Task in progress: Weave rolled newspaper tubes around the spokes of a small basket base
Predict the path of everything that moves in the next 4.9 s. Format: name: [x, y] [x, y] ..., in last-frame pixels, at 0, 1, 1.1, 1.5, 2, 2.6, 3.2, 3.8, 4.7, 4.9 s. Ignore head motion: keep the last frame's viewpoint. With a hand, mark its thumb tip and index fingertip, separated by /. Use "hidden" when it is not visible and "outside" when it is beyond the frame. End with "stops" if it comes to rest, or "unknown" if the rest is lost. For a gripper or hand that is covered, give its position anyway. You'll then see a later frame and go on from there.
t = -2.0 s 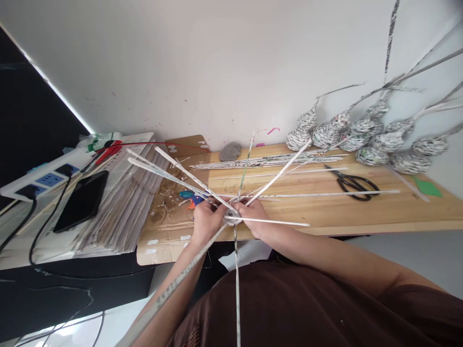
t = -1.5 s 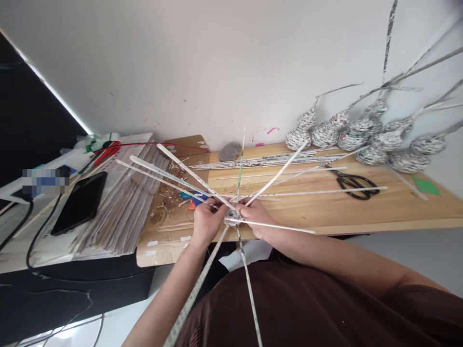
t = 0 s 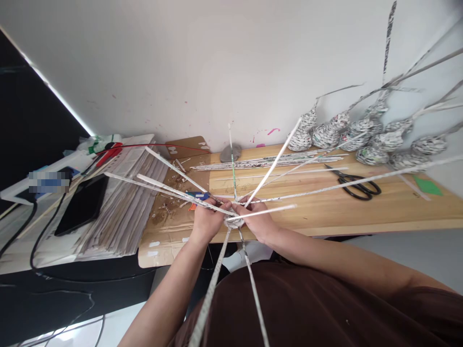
small woven newspaper basket with long tube spokes: [234, 218] [236, 214] [236, 215] [236, 215] [235, 216] [236, 214] [234, 207] [235, 211] stops

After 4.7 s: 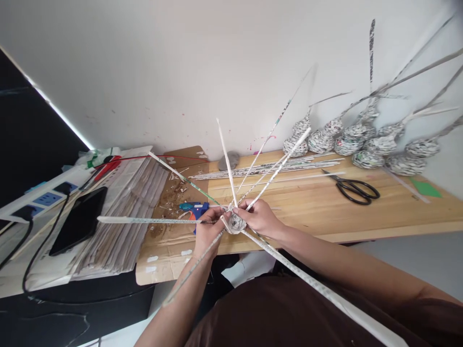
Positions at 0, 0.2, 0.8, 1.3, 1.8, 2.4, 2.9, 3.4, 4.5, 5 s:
left hand: [232, 212]/[229, 211] [235, 214]/[230, 214] [233, 212]/[228, 217] [226, 213]/[219, 216] [228, 213]/[224, 208] [230, 213]/[226, 212] [225, 210]/[221, 212] [229, 214]/[226, 212] [221, 206]/[219, 208] [222, 208]/[221, 212]
right hand: [233, 210]/[238, 215] [233, 210]/[239, 214] [237, 204]/[237, 212] [238, 211]/[234, 214] [229, 205]/[229, 201] [235, 192]/[240, 183] [233, 213]/[230, 215] [232, 208]/[230, 210] [235, 222]/[228, 208] [232, 210]/[227, 216]

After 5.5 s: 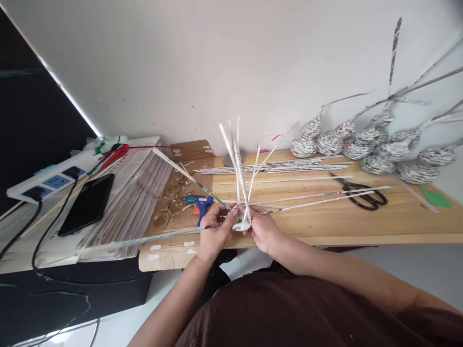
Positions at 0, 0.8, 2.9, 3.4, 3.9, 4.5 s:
small woven newspaper basket with long tube spokes: [241, 219] [239, 224] [237, 228] [237, 229] [231, 226] [233, 231]
right hand: [236, 204]/[236, 210] [234, 211]/[237, 219] [229, 217]/[234, 222] [228, 220]/[232, 225] [229, 222]/[230, 223] [232, 220]/[235, 231]

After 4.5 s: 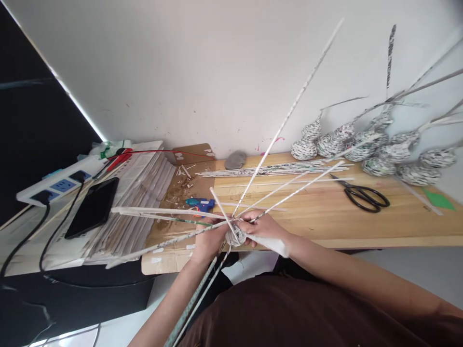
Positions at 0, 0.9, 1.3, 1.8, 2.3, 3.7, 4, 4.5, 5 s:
small woven newspaper basket with long tube spokes: [235, 234] [237, 229] [236, 228] [235, 223] [233, 222] [242, 223] stops
left hand: [235, 220]/[232, 219] [237, 216]/[233, 218] [234, 216]/[232, 216] [233, 215]/[230, 212] [229, 210]/[229, 210] [239, 212]/[238, 203] [237, 214]/[240, 209] [239, 217]/[235, 205] [235, 221]/[233, 212]
right hand: [234, 223]/[237, 234] [242, 210]/[242, 204] [243, 216]/[239, 203] [259, 212]/[244, 208] [246, 230]/[246, 218] [239, 211]/[238, 214] [238, 213]/[238, 214] [240, 207]/[245, 210] [239, 208]/[243, 212]

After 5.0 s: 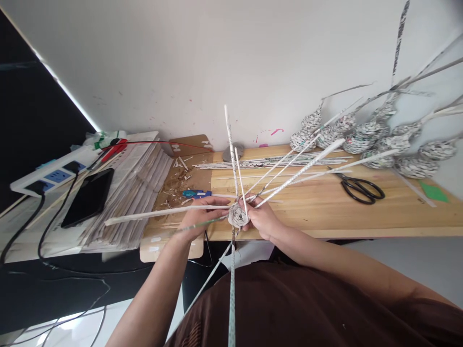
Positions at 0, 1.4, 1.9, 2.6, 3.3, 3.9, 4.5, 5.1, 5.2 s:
small woven newspaper basket with long tube spokes: [238, 215] [236, 222] [233, 214] [240, 213] [237, 210] [233, 208] [228, 191] [237, 209] [236, 208]
left hand: [230, 212]/[229, 203] [239, 209]/[231, 208] [229, 200]/[226, 202] [241, 202]/[236, 198] [234, 199]/[232, 196] [230, 196]/[229, 193] [223, 183]/[221, 181] [228, 199]/[228, 197] [228, 201]/[228, 197]
right hand: [234, 199]/[239, 203] [232, 207]/[235, 207] [233, 207]/[236, 204] [241, 196]/[243, 195] [249, 193]/[251, 194] [243, 211]/[238, 201] [235, 201]/[231, 194] [231, 200]/[232, 200] [232, 198]/[233, 198]

